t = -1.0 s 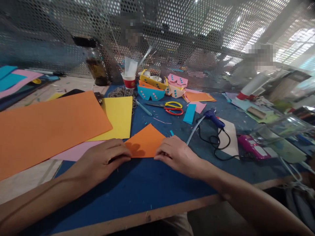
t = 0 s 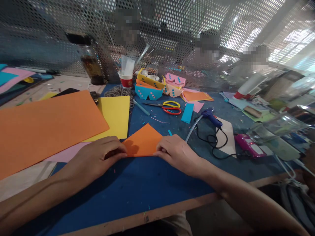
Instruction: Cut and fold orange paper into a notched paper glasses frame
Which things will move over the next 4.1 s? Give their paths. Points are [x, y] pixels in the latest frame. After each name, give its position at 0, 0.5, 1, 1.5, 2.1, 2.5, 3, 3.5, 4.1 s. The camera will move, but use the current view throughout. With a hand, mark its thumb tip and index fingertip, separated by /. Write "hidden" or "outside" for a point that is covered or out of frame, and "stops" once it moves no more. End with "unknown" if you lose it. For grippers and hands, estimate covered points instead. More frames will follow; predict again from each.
left hand: [127, 151]/[125, 156] [126, 150]/[124, 155] [127, 151]/[123, 155] [126, 153]/[122, 156] [127, 152]/[122, 155] [127, 152]/[123, 154] [126, 152]/[123, 154] [124, 151]/[117, 154] [122, 151]/[115, 154]
right hand: [153, 152]/[158, 153] [161, 152]/[165, 155] [163, 151]/[168, 154] [165, 151]/[169, 154] [170, 151]/[174, 153] stops

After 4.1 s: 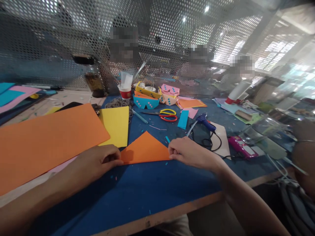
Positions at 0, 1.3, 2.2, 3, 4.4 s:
left hand: [122, 159]/[115, 163] [119, 158]/[119, 163] [126, 173]/[135, 162] [132, 182]/[140, 162] [133, 178]/[141, 162]
right hand: [170, 156]/[172, 156] [170, 155]/[171, 156] [170, 156]/[172, 156] [175, 153]/[172, 157] [145, 173]/[144, 164]

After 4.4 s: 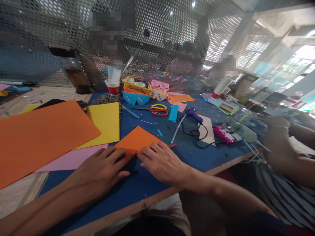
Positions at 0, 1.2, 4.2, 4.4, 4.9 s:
left hand: [128, 171]/[135, 156] [126, 173]/[134, 157] [118, 164]/[130, 150] [119, 164]/[129, 152] [119, 165]/[128, 153]
right hand: [139, 165]/[138, 157] [150, 161]/[147, 155] [171, 147]/[169, 150] stops

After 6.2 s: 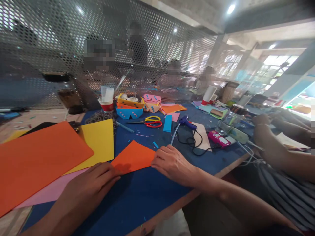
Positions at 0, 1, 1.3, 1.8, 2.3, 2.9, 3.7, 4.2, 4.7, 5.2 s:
left hand: [119, 176]/[121, 175] [121, 175]/[120, 180] [122, 173]/[119, 176] [121, 172]/[117, 177] [107, 185]/[124, 178] [127, 192]/[132, 174] [132, 194]/[135, 173] [132, 195]/[135, 175] [129, 197]/[133, 175] [128, 198]/[130, 177]
right hand: [151, 165]/[154, 165] [153, 164]/[155, 168] [153, 163]/[155, 165] [153, 163]/[156, 164] [154, 162]/[156, 167] [157, 170]/[150, 168] [149, 178]/[139, 170] [153, 177]/[143, 170] [165, 173]/[154, 169] [173, 168]/[163, 165]

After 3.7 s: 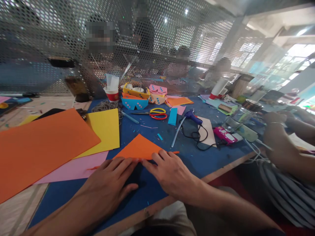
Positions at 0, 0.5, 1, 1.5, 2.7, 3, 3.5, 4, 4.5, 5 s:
left hand: [136, 181]/[139, 162] [136, 182]/[139, 164] [133, 183]/[137, 164] [133, 184]/[134, 166] [112, 192]/[116, 172] [113, 178]/[119, 166] [111, 172]/[116, 170] [114, 168]/[116, 168] [117, 160]/[113, 165] [110, 171]/[125, 169]
right hand: [152, 168]/[143, 160] [157, 167]/[147, 160] [167, 164]/[157, 160] [176, 160]/[166, 157] [176, 160]/[167, 158] [167, 156]/[170, 161] [166, 158]/[168, 160] [167, 157]/[167, 160] [167, 152]/[168, 157] [167, 153]/[168, 159]

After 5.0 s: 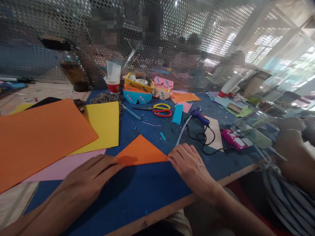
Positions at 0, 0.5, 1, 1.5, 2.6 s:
left hand: [107, 172]/[124, 169] [108, 176]/[126, 168] [116, 180]/[130, 170] [123, 184]/[132, 165] [124, 187]/[133, 167]
right hand: [170, 156]/[170, 162] [172, 159]/[167, 162] [172, 163]/[165, 165] [137, 184]/[135, 167] [164, 170]/[156, 163]

